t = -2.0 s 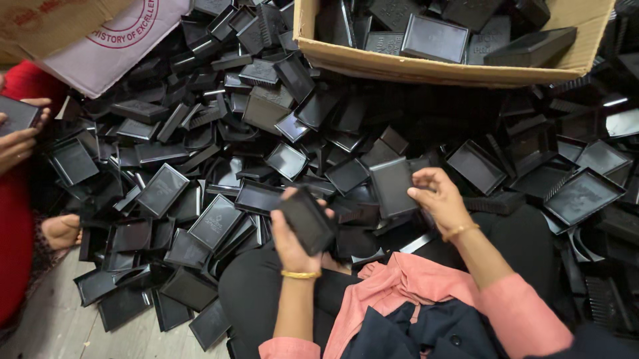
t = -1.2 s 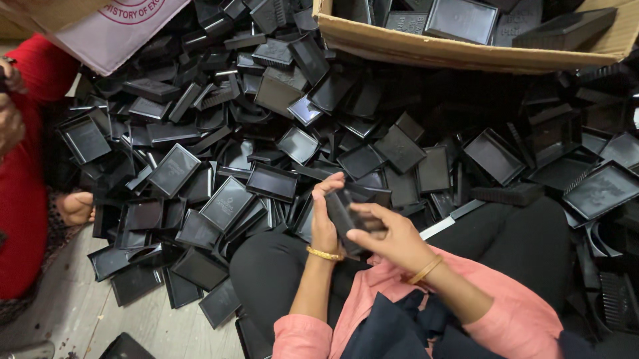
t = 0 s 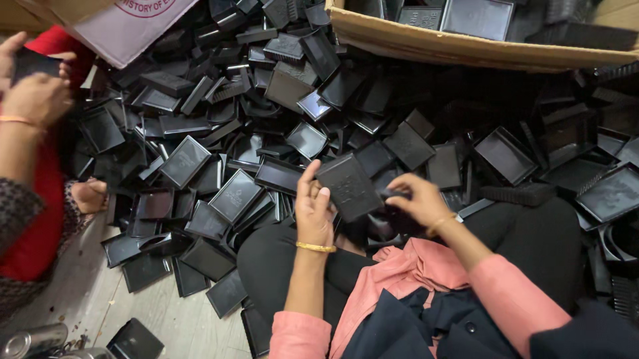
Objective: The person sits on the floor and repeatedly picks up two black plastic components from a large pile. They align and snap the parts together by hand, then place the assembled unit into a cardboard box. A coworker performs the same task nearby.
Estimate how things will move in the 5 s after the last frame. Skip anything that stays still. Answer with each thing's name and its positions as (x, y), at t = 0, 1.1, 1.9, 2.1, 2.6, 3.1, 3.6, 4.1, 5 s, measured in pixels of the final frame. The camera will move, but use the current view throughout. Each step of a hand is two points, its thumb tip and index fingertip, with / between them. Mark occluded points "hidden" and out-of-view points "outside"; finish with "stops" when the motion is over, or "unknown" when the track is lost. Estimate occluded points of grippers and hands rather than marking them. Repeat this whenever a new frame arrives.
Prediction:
black plastic case lid: (349, 187) (336, 205) (341, 216) (387, 105) hidden hidden hidden hidden hidden
black plastic case base: (399, 204) (361, 199) (346, 206) (392, 100) hidden hidden hidden hidden hidden
black plastic case lid: hidden hidden hidden (335, 209) (328, 213) (326, 184) (334, 212) (366, 221) (428, 238)
black plastic case base: hidden hidden hidden hidden hidden hidden (562, 141) (572, 188) (439, 239)
black plastic case half: hidden hidden hidden hidden (367, 190) (442, 178) hidden hidden hidden
left hand: (328, 193)/(316, 164) (313, 181)/(330, 161) (308, 183)/(318, 189) (326, 179)/(329, 177) (320, 188)/(314, 180) (318, 182)/(307, 159) (323, 193)/(329, 170) (336, 192)/(368, 182) (416, 202)/(435, 187)
right hand: (391, 199)/(393, 182) (356, 229)/(369, 183) (360, 227)/(373, 212) (416, 137)/(421, 131) (380, 207)/(368, 168) (434, 221)/(442, 187) (479, 158)/(510, 118) (566, 213)/(576, 180) (444, 266)/(442, 231)

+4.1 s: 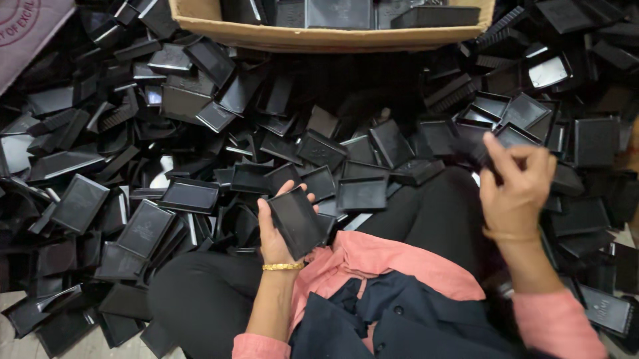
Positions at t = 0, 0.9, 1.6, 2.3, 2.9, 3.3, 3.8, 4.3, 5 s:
black plastic case lid: (297, 221) (351, 228) (329, 203) hidden hidden hidden hidden hidden hidden
black plastic case base: (475, 152) (363, 226) (335, 195) hidden hidden hidden hidden hidden hidden
black plastic case lid: hidden hidden hidden (310, 212) (341, 214) (332, 216) (329, 213) (324, 236) hidden
black plastic case base: hidden hidden hidden (414, 180) (400, 197) (389, 195) (345, 212) (328, 223) hidden
black plastic case lid: hidden hidden hidden hidden (284, 186) (284, 186) (284, 186) (284, 186) (270, 194)
left hand: (259, 199)/(292, 182) (331, 196)/(353, 175) (299, 199)/(294, 194) (307, 207)/(307, 170) (303, 187)/(332, 173) (296, 189)/(324, 176) (309, 193)/(330, 176) (310, 200)/(298, 214) (265, 193)/(255, 173)
right hand: (474, 176)/(474, 144) (373, 251)/(369, 216) (368, 192)/(378, 186) (420, 189)/(417, 170) (405, 214)/(409, 180) (384, 216)/(407, 176) (342, 240)/(351, 196) (341, 241)/(347, 232) (341, 154)/(343, 134)

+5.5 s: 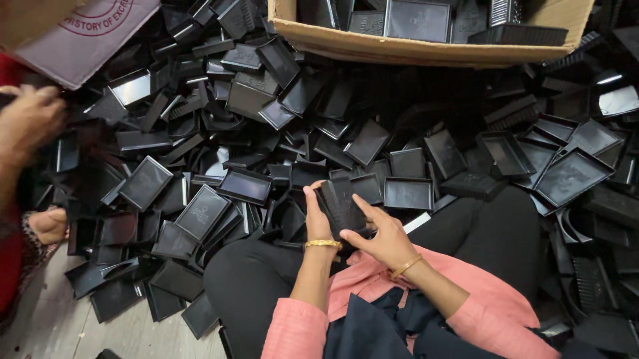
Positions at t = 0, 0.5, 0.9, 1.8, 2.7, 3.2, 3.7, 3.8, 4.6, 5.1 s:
black plastic case lid: (330, 209) (340, 220) (341, 222) hidden hidden hidden hidden hidden hidden hidden
black plastic case lid: hidden hidden hidden (366, 204) (341, 213) (338, 214) (348, 226) (350, 206) hidden hidden
black plastic case base: hidden hidden hidden (395, 186) (359, 202) (350, 213) (352, 216) (354, 198) hidden hidden
black plastic case lid: hidden hidden hidden hidden hidden hidden hidden hidden (338, 199) (347, 210)
black plastic case base: hidden hidden hidden hidden hidden hidden hidden hidden (430, 186) (359, 211)
left hand: (306, 187)/(326, 180) (314, 182)/(335, 187) (305, 185)/(322, 194) (346, 203)/(337, 180) (315, 186)/(338, 179) (313, 189)/(338, 178) (324, 184)/(324, 198) (329, 184)/(331, 194) (333, 194)/(323, 178) (323, 183)/(341, 165)
right hand: (345, 236)/(355, 194) (360, 227)/(345, 220) (349, 232)/(367, 223) (408, 182)/(406, 172) (351, 219)/(361, 187) (344, 230)/(348, 199) (352, 229)/(358, 210) (364, 199)/(371, 185) (422, 207)/(430, 171) (360, 233)/(366, 190)

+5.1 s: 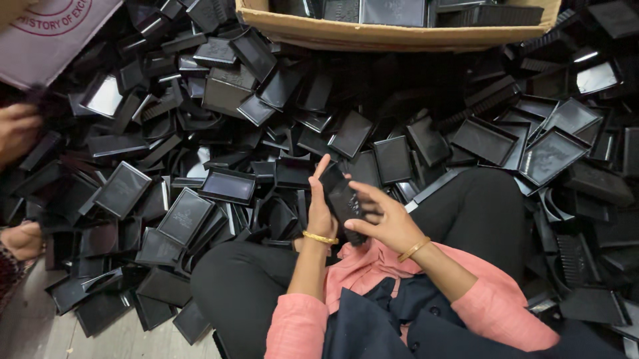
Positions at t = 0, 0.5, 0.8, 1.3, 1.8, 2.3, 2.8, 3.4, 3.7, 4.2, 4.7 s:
black plastic case lid: (335, 202) (339, 204) (355, 219) (361, 81) (406, 3) stops
black plastic case base: (348, 203) (352, 201) (360, 213) (366, 76) hidden hidden hidden hidden hidden hidden hidden
black plastic case lid: hidden hidden hidden hidden (360, 191) (356, 191) (363, 193) (382, 115) hidden hidden hidden
black plastic case base: hidden hidden hidden hidden (420, 145) (382, 194) (373, 193) (386, 110) hidden hidden hidden
black plastic case lid: hidden hidden hidden hidden hidden hidden hidden hidden hidden (367, 182) (353, 198)
black plastic case base: hidden hidden hidden hidden hidden (425, 132) (425, 132) (425, 132) (425, 132) (411, 147) (373, 196)
left hand: (310, 177)/(328, 157) (317, 184)/(339, 168) (334, 181)/(334, 185) (340, 187)/(337, 174) (354, 202)/(348, 187) (342, 176)/(348, 156) (347, 178)/(359, 160) (325, 165)/(329, 168) (358, 155)/(345, 122) (355, 183)/(338, 151) (336, 172)/(350, 162)
right hand: (350, 225)/(354, 182) (347, 220)/(355, 179) (360, 207)/(353, 207) (398, 112)/(391, 104) (451, 162)/(433, 129) (382, 218)/(402, 195) (382, 225)/(382, 190) (409, 142)/(413, 134) (420, 141)/(408, 106) (413, 178)/(416, 134) (370, 219)/(376, 170)

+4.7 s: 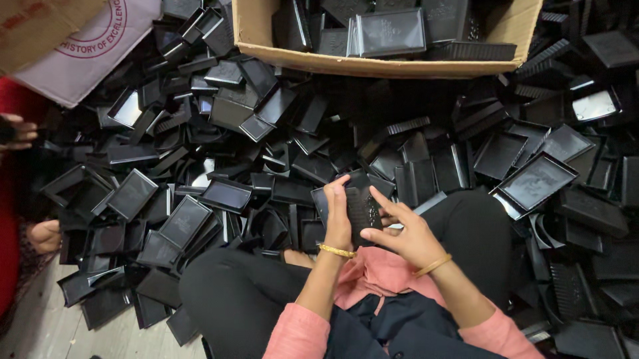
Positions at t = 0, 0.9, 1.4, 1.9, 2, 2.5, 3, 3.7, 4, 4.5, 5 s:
black plastic case lid: (350, 214) (336, 206) (350, 217) (344, 217) (363, 112) hidden hidden hidden hidden hidden hidden
black plastic case base: (364, 212) (366, 196) (360, 215) (346, 205) (364, 103) hidden hidden hidden hidden hidden hidden
black plastic case lid: hidden hidden hidden hidden hidden hidden (308, 198) (329, 218) (338, 225) (332, 233) (414, 9)
black plastic case base: hidden hidden hidden hidden hidden hidden (384, 167) (353, 212) (348, 221) (338, 221) hidden
left hand: (334, 188)/(349, 179) (311, 190)/(330, 175) (337, 193)/(351, 179) (315, 196)/(321, 199) (320, 193)/(321, 185) (326, 181)/(338, 155) (308, 198)/(303, 173) (308, 196)/(323, 186) (317, 196)/(334, 183) (310, 192)/(309, 208) (318, 193)/(295, 170)
right hand: (364, 236)/(372, 188) (372, 225)/(385, 187) (372, 232)/(365, 206) (366, 209)/(382, 211) (407, 138)/(406, 133) (430, 136)/(421, 79) (401, 185)/(403, 165) (356, 243)/(361, 195) (346, 239)/(353, 198) (346, 238)/(350, 226) (328, 158)/(336, 148)

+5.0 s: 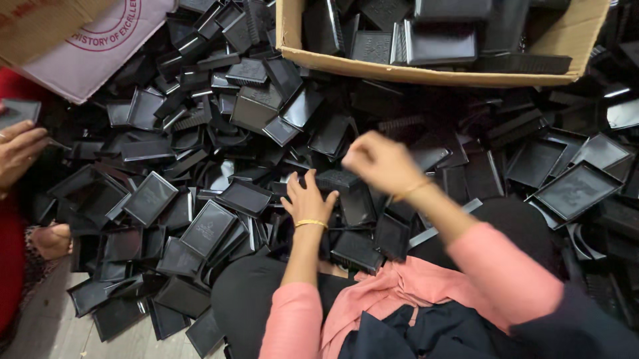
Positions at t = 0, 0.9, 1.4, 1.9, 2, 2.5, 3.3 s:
black plastic case lid: hidden (355, 223) (357, 228) (360, 239) (359, 230) hidden hidden
black plastic case base: hidden (376, 224) (372, 229) (368, 230) (365, 221) (411, 10) (411, 10)
black plastic case lid: hidden hidden hidden hidden hidden (357, 209) (347, 233)
black plastic case base: hidden hidden hidden hidden hidden (393, 130) (419, 195)
left hand: (333, 195)/(310, 171) (341, 208)/(338, 179) (339, 208)/(348, 183) (341, 201)/(328, 219) (332, 193)/(325, 209) (353, 204)/(338, 184) (335, 214)/(333, 191)
right hand: (353, 161)/(359, 150) (389, 252)/(393, 213) (373, 257)/(374, 221) (377, 246)/(386, 238) (379, 228)/(392, 223) (397, 139)/(381, 105) (427, 201)/(440, 175)

